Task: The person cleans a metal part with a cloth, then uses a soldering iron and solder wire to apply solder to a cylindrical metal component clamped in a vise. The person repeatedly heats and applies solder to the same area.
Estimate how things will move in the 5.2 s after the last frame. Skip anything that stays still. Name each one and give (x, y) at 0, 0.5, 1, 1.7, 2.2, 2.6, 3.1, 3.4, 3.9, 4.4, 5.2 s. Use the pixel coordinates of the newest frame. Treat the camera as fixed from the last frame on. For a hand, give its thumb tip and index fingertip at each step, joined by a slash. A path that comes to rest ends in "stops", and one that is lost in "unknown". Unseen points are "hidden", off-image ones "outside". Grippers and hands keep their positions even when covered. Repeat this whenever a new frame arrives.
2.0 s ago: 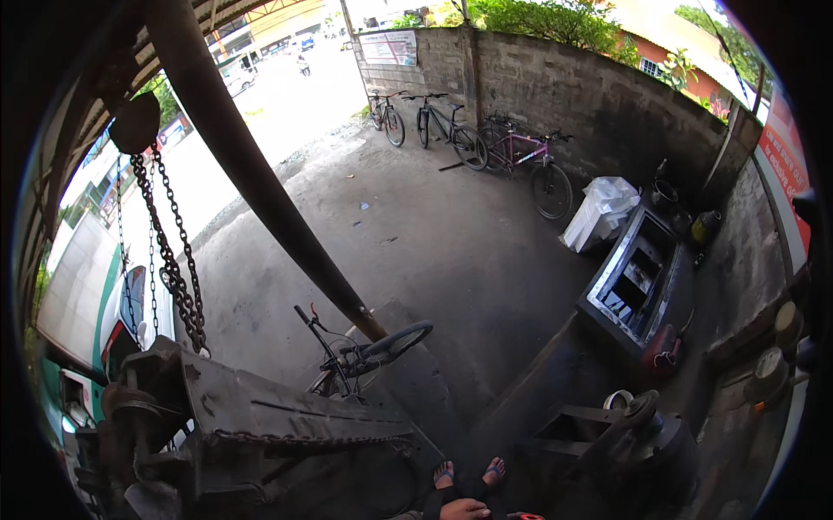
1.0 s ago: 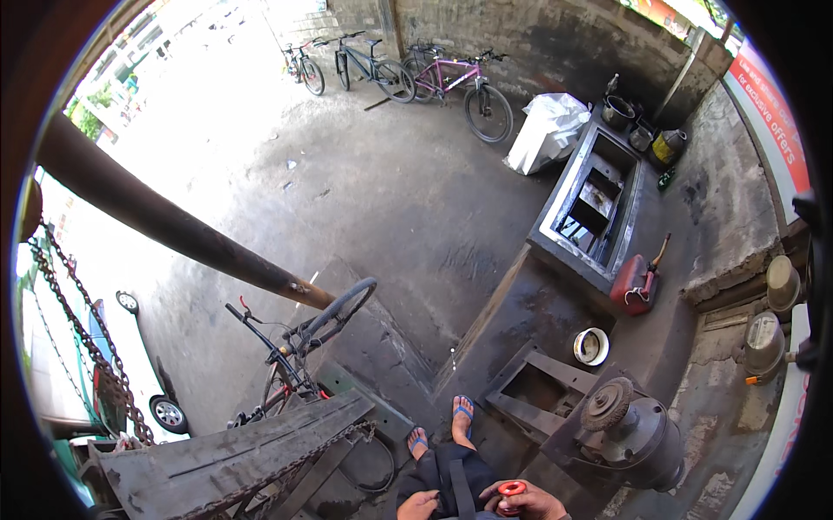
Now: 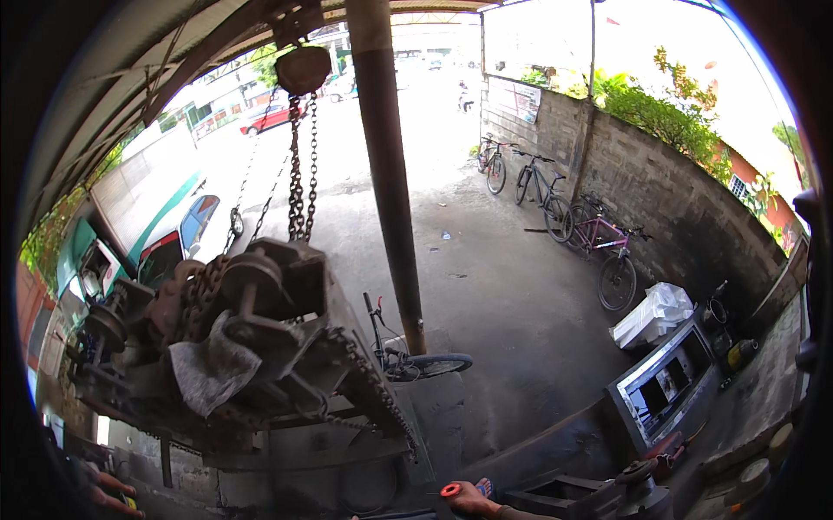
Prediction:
red solder wire spool: (450, 490) outside outside outside outside hidden hidden hidden hidden hidden hidden
left hand: (384, 519)/outside outside outside outside unknown
right hand: (440, 496)/(442, 492) outside outside outside outside outside unknown

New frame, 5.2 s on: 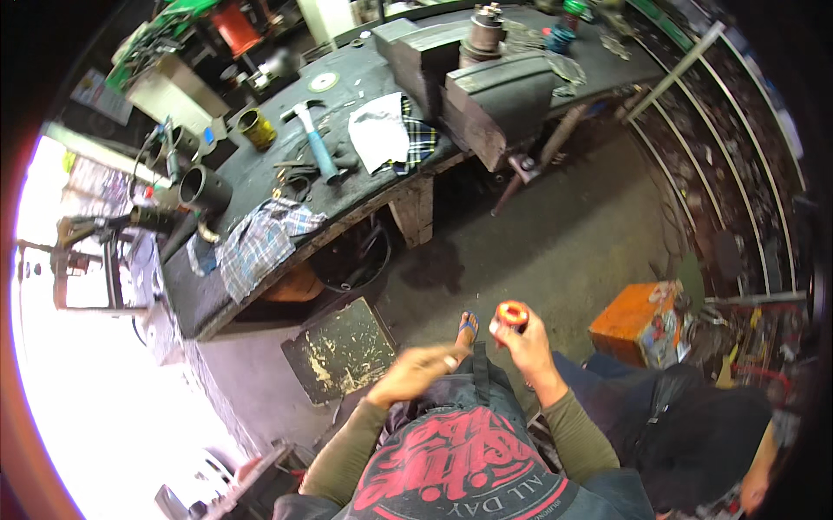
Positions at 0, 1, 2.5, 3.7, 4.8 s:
red solder wire spool: (512, 316) (385, 194) (247, 253) (267, 250) (265, 253)
soldering iron with black handle: (172, 156) (172, 156) (172, 156) (222, 116) (259, 109)
left hand: (448, 368)/(456, 361) (397, 274)/(404, 282) (259, 246)/(251, 249) (277, 248)/(254, 242) (272, 250)/(254, 245)
right hand: (493, 321)/(498, 313) (372, 213)/(375, 203) (160, 211)/(155, 202) (241, 131)/(251, 128) (277, 99)/(280, 97)

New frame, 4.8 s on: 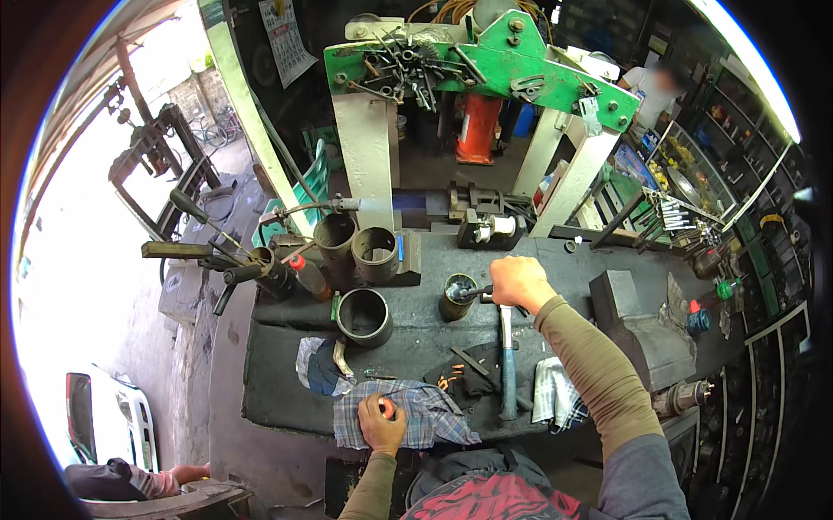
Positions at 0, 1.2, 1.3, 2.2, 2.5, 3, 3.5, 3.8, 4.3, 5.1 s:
soldering iron with black handle: (484, 290) (416, 262) (415, 261) (390, 253) (376, 258) (370, 252) (385, 256) (388, 254) (390, 258) (403, 261)
left hand: (394, 408)/(379, 394) (398, 408)/(383, 396) (398, 408)/(384, 395) (395, 403)/(392, 396) (391, 397)/(387, 395) (392, 396)/(386, 390) (397, 396)/(391, 395) (397, 395)/(391, 395) (398, 396)/(393, 395) (408, 392)/(399, 388)
right hand: (505, 294)/(505, 287) (416, 300)/(420, 289) (415, 300)/(418, 289) (379, 279)/(384, 287) (366, 278)/(380, 280) (360, 274)/(370, 283) (372, 279)/(376, 287) (375, 279)/(380, 289) (396, 275)/(381, 285) (416, 266)/(394, 275)

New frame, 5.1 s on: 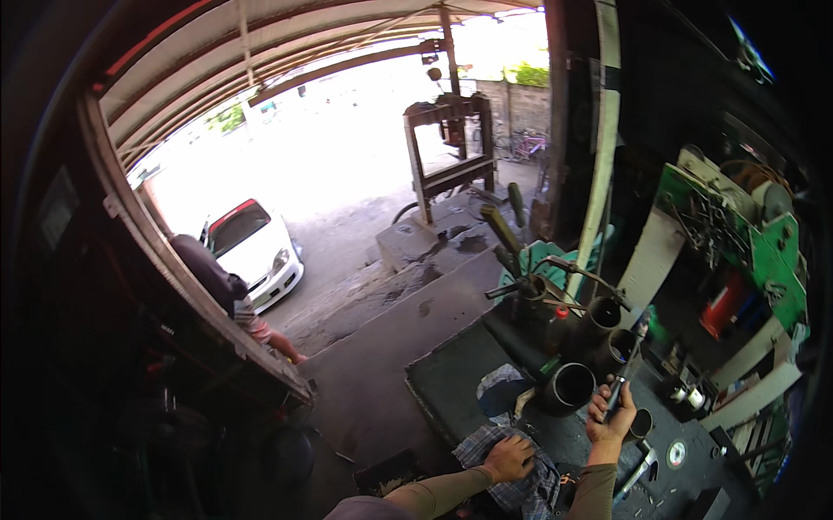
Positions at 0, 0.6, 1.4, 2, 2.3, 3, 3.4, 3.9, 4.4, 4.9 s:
right hand: (630, 381)/(613, 375) (629, 380)/(613, 374) (628, 381)/(611, 377) (619, 376)/(603, 374) (619, 376)/(603, 376) (615, 375)/(603, 377) (611, 372)/(601, 377) stops

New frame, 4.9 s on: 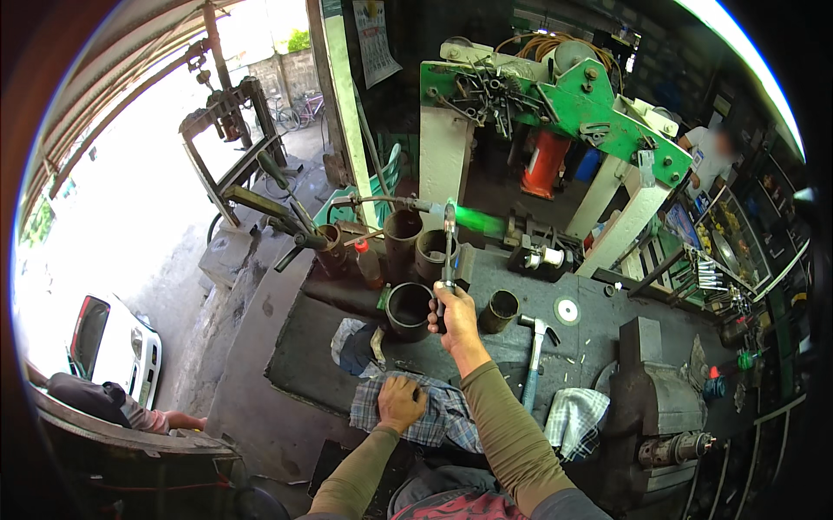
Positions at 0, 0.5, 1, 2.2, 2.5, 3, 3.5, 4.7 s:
left hand: (421, 393)/(416, 390) (413, 397)/(409, 385) (414, 392)/(408, 385) (419, 394)/(411, 391) (420, 390)/(406, 371) (615, 488)/(610, 470) (632, 484)/(627, 469) (426, 396)/(419, 387)

